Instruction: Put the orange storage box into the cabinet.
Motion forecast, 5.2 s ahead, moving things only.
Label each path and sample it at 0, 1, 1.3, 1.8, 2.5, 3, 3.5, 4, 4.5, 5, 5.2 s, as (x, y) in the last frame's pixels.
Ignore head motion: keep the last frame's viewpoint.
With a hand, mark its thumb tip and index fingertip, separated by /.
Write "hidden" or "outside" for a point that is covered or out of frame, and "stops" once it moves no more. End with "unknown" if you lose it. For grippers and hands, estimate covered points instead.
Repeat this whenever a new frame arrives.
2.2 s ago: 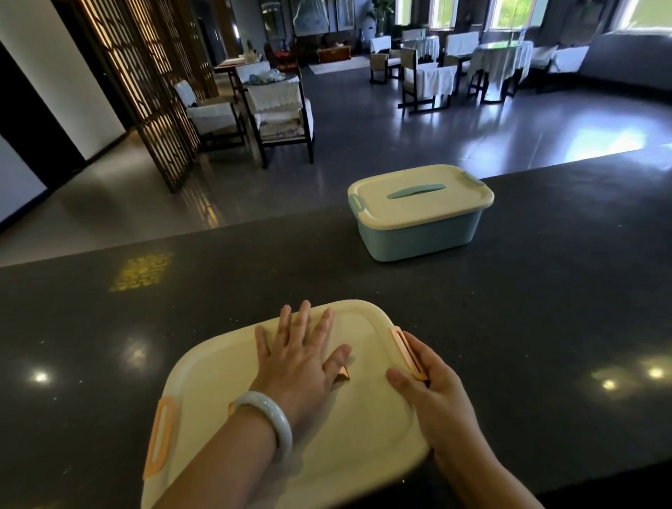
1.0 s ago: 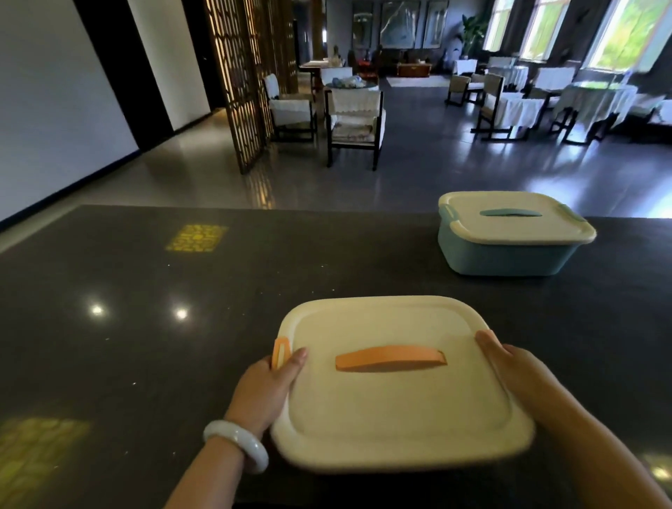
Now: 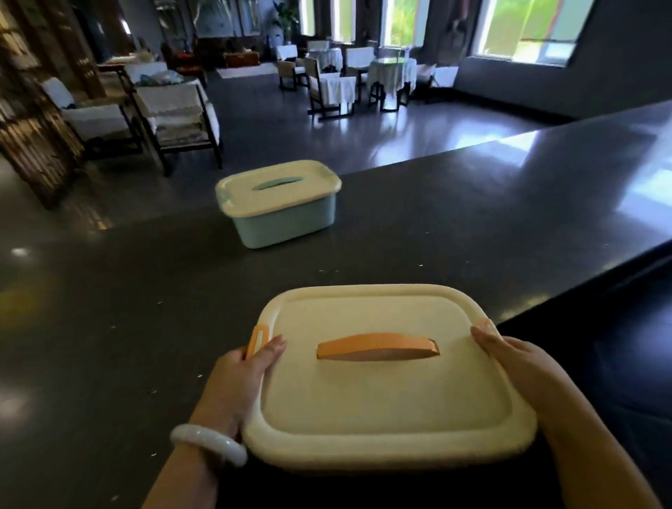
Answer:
orange storage box with cream lid: (382, 367) outside outside outside outside outside outside outside outside outside outside
left hand: (285, 332)/(284, 357) outside outside outside outside outside outside outside outside outside outside
right hand: (468, 330)/(469, 350) outside outside outside outside outside outside outside outside outside outside

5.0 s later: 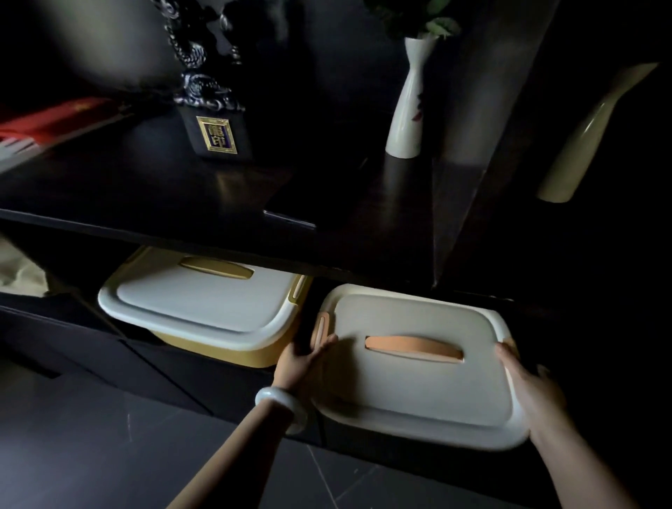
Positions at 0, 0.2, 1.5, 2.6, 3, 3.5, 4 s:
orange storage box with cream lid: (414, 361) (414, 357) (401, 333) (405, 326) stops
left hand: (336, 338)/(323, 338) (329, 385)/(321, 374) (339, 366)/(324, 344) (344, 363)/(334, 357) (350, 364)/(339, 363) (354, 370)/(346, 367) (355, 369)/(344, 367)
right hand: (500, 347)/(523, 363) (495, 346)/(515, 368) (470, 334)/(493, 336) (466, 332)/(478, 332) (469, 334)/(479, 332) (474, 335)/(486, 334) (475, 336)/(491, 336)

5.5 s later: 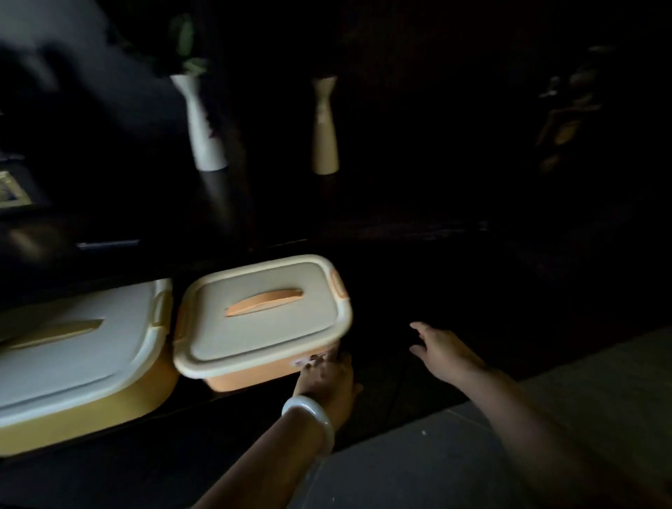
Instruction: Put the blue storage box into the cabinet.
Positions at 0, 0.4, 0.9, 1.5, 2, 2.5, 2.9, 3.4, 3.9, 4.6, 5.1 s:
left hand: (358, 381)/(346, 346) (653, 392)/(628, 360) outside outside outside outside outside outside outside outside outside
right hand: (410, 346)/(411, 321) outside outside outside outside outside outside outside unknown

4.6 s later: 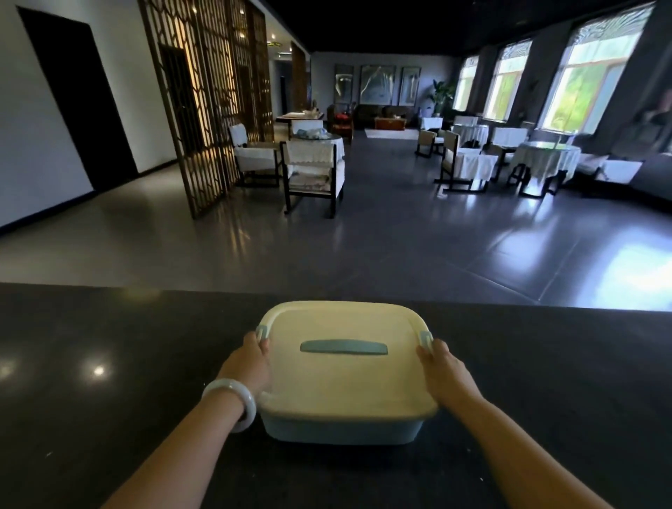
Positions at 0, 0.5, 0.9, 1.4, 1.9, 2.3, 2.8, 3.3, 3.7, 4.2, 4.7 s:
blue storage box with cream lid: (344, 368) (455, 483) outside outside hidden hidden hidden hidden hidden hidden hidden
left hand: (266, 335)/(259, 339) (362, 446)/(348, 436) outside outside unknown
right hand: (421, 344)/(429, 355) (588, 481)/(591, 500) outside unknown

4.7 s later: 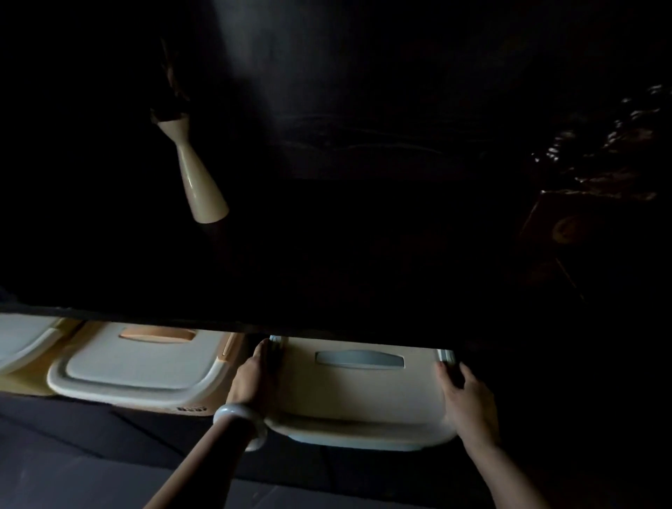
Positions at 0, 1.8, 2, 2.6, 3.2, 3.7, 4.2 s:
blue storage box with cream lid: (359, 384) (326, 366) stops
left hand: (271, 364)/(268, 346) (290, 403)/(265, 394) (290, 405)/(262, 385) (292, 408)/(273, 387) stops
right hand: (438, 365)/(460, 363) (393, 368)/(427, 356) (393, 369)/(428, 356) (396, 371)/(431, 358) (394, 372)/(430, 359) (394, 370)/(429, 360) (391, 390)/(429, 365)

